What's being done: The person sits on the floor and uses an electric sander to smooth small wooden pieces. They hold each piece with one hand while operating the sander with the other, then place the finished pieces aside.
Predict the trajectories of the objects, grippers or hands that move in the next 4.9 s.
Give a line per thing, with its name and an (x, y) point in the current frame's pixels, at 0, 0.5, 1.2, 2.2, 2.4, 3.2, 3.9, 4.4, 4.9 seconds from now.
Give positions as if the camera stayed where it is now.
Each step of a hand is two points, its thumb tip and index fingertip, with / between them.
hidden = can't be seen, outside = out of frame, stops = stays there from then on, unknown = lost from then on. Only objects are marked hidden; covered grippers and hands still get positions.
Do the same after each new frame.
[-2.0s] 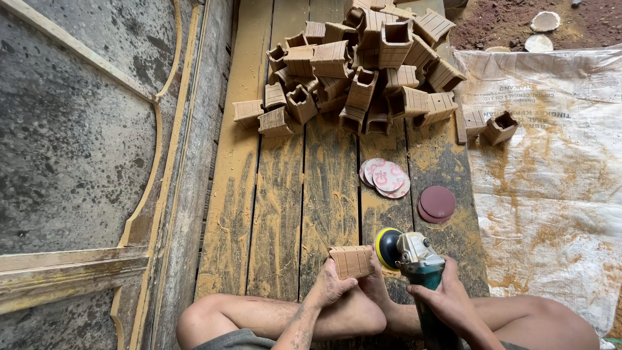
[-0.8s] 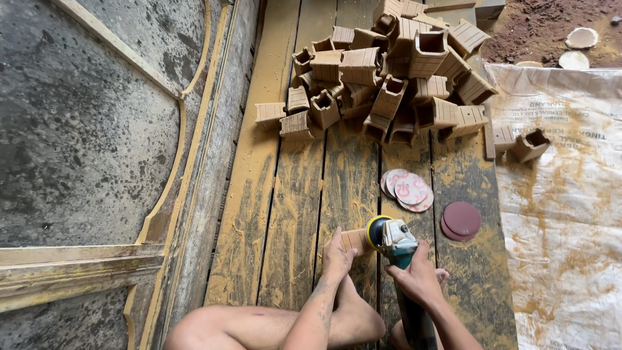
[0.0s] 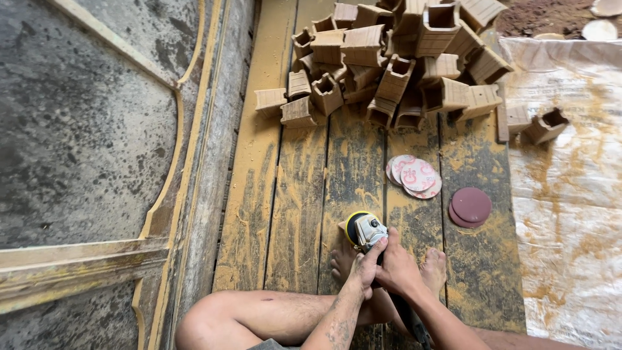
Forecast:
electric sander with yellow pad: (377, 248) (372, 245) (414, 245) (389, 250) (401, 251) (387, 245) (406, 237) (424, 242) (410, 245)
small hollow grooved wooden piece: (346, 228) (356, 228) (368, 228) (359, 230) (359, 230) (359, 230) (359, 230) (372, 235) (363, 232)
left hand: (385, 239)/(384, 243) (394, 227)/(379, 246) (364, 248)/(361, 222) (409, 240)/(391, 263) (426, 242)/(405, 262) (409, 235)/(391, 256) (419, 222)/(403, 238) (370, 239)/(368, 223) (359, 230)/(358, 218)
right hand: (361, 256)/(391, 227) (362, 255)/(384, 228) (399, 256)/(429, 229) (375, 259)/(401, 239) (390, 246)/(414, 238) (377, 251)/(395, 235) (391, 246)/(417, 224) (410, 251)/(439, 227) (400, 257)/(425, 229)

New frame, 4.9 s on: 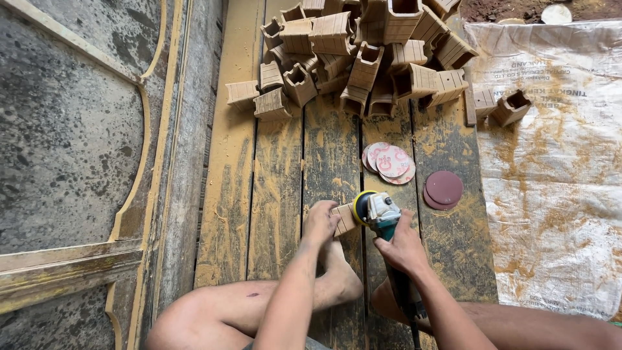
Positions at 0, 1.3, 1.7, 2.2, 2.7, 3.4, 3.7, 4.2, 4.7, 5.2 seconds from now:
electric sander with yellow pad: (388, 228) (370, 238) (362, 245) (362, 236) (374, 224) (384, 241) (364, 239) (413, 224) (381, 226) (370, 225)
left hand: (340, 218)/(339, 206) (392, 226)/(373, 246) (386, 225)/(369, 249) (380, 222)/(363, 244) (395, 212)/(374, 233) (407, 235)/(387, 252) (388, 227)/(375, 246) (349, 231)/(340, 203) (344, 218)/(335, 228) (386, 211)/(371, 234)
right hand: (379, 241)/(402, 212) (362, 236)/(378, 227) (361, 247)/(382, 223) (352, 234)/(368, 220) (365, 230)/(384, 211) (379, 236)/(395, 225) (351, 254)/(374, 222) (397, 231)/(431, 213) (370, 237)/(394, 208) (358, 231)/(379, 211)

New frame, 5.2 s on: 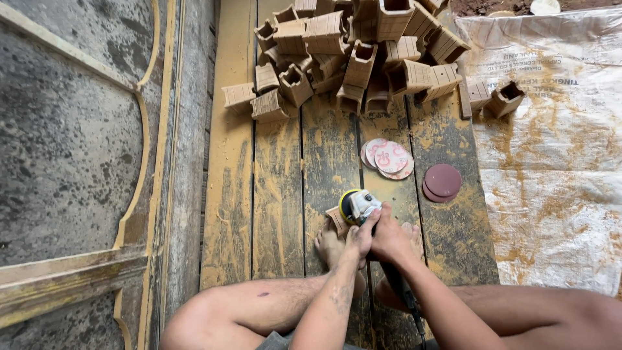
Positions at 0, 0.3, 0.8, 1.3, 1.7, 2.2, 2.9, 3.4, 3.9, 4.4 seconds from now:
electric sander with yellow pad: (372, 221) (360, 228) (385, 234) (381, 231) (377, 227) (379, 224) (404, 209) (392, 215) (353, 222) (357, 225)
left hand: (387, 206)/(373, 229) (375, 204)/(363, 229) (404, 222)/(386, 242) (396, 217)/(381, 237) (396, 215)/(381, 235) (396, 212)/(381, 233) (357, 237)/(344, 208) (338, 212)/(338, 203) (363, 201)/(364, 223) (370, 204)/(364, 225)
right hand: (360, 227)/(380, 206) (350, 229)/(368, 210) (376, 239)/(398, 219) (374, 233)/(395, 214) (371, 235)/(390, 214) (371, 231)/(393, 209) (390, 218)/(420, 196) (379, 224)/(405, 198) (341, 235)/(362, 207) (350, 221)/(369, 201)

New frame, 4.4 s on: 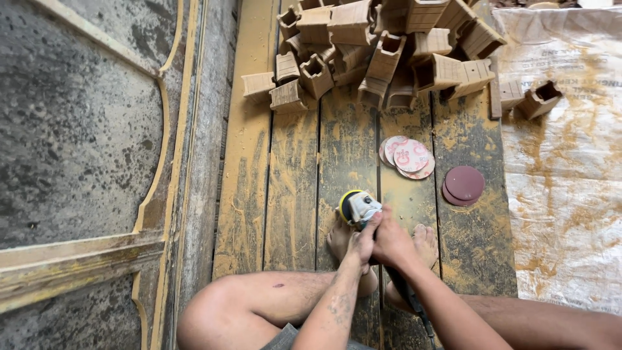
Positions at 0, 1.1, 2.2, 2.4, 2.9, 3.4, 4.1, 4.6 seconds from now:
electric sander with yellow pad: (372, 225) (397, 225) (420, 207) (419, 212) (397, 220) (395, 234) (427, 213) (427, 217)
small hollow grooved wooden piece: hidden (353, 211) (363, 205) (366, 212) (358, 215) (357, 218) (342, 189) (241, 212)
left hand: (387, 204)/(379, 225) (413, 211)/(398, 232) (372, 225)/(357, 201) (367, 221)/(354, 200) (362, 221)/(347, 224) (412, 225)/(398, 244) (344, 207)/(330, 182) (310, 115)/(304, 108)
right hand: (366, 221)/(386, 200) (390, 227)/(411, 205) (406, 217)/(437, 196) (407, 221)/(437, 198) (386, 230)/(410, 202) (384, 245)/(406, 221) (410, 222)/(446, 200) (413, 221)/(443, 204)

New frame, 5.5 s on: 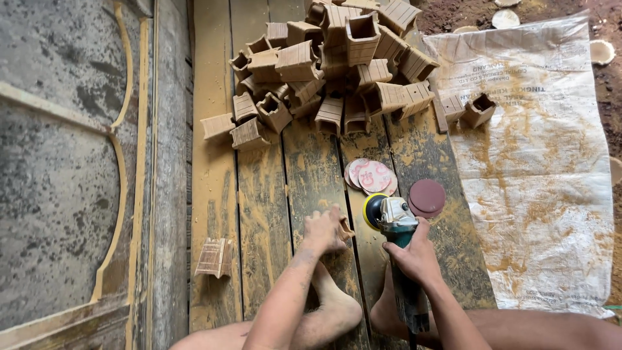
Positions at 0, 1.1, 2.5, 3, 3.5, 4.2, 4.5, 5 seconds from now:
electric sander with yellow pad: (400, 236) (362, 240) (362, 258) (352, 249) (392, 230) (361, 239) (343, 249) (352, 243)
small hollow grooved wooden piece: (339, 228) (326, 240) (326, 240) (332, 234) (337, 230) (323, 238) stops
left hand: (346, 248)/(335, 214) (370, 229)/(363, 246) (376, 237)/(368, 253) (358, 228)/(358, 245) (339, 251)/(331, 224) (324, 235)/(318, 246) (349, 226)/(350, 249) (363, 227)/(357, 251)
right hand: (387, 243)/(415, 222) (351, 253)/(372, 223) (359, 269)/(377, 242) (340, 259)/(358, 230) (379, 241)/(407, 213) (354, 253)/(369, 220) (335, 261)/(350, 230) (343, 250)/(359, 227)

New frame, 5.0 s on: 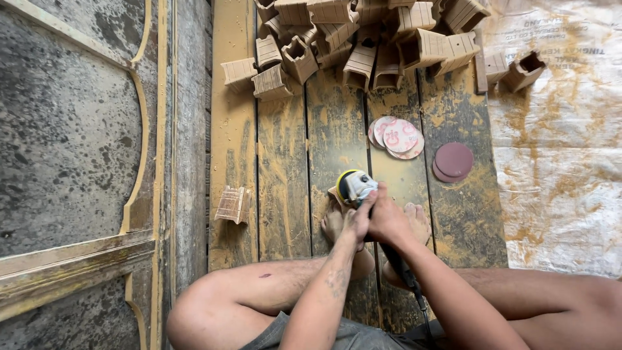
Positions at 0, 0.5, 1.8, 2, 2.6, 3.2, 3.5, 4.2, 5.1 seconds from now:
electric sander with yellow pad: (369, 203) (379, 213) (361, 204) (387, 194) (391, 201) (353, 208) (369, 203) (365, 223) (355, 213)
left hand: (384, 187)/(373, 212) (396, 202)/(383, 223) (365, 186)/(363, 206) (363, 198)/(352, 205) (340, 199)/(339, 190) (362, 187)/(363, 210) (381, 184)/(371, 208) (379, 200)/(369, 220) (368, 190)/(365, 215)
right hand: (360, 209)/(377, 188) (370, 217)/(387, 198) (352, 214)/(372, 185) (377, 207)/(401, 179) (379, 211)/(406, 185) (346, 220)/(364, 190) (363, 202)/(381, 186) (357, 228)/(376, 201) (349, 215)/(366, 193)

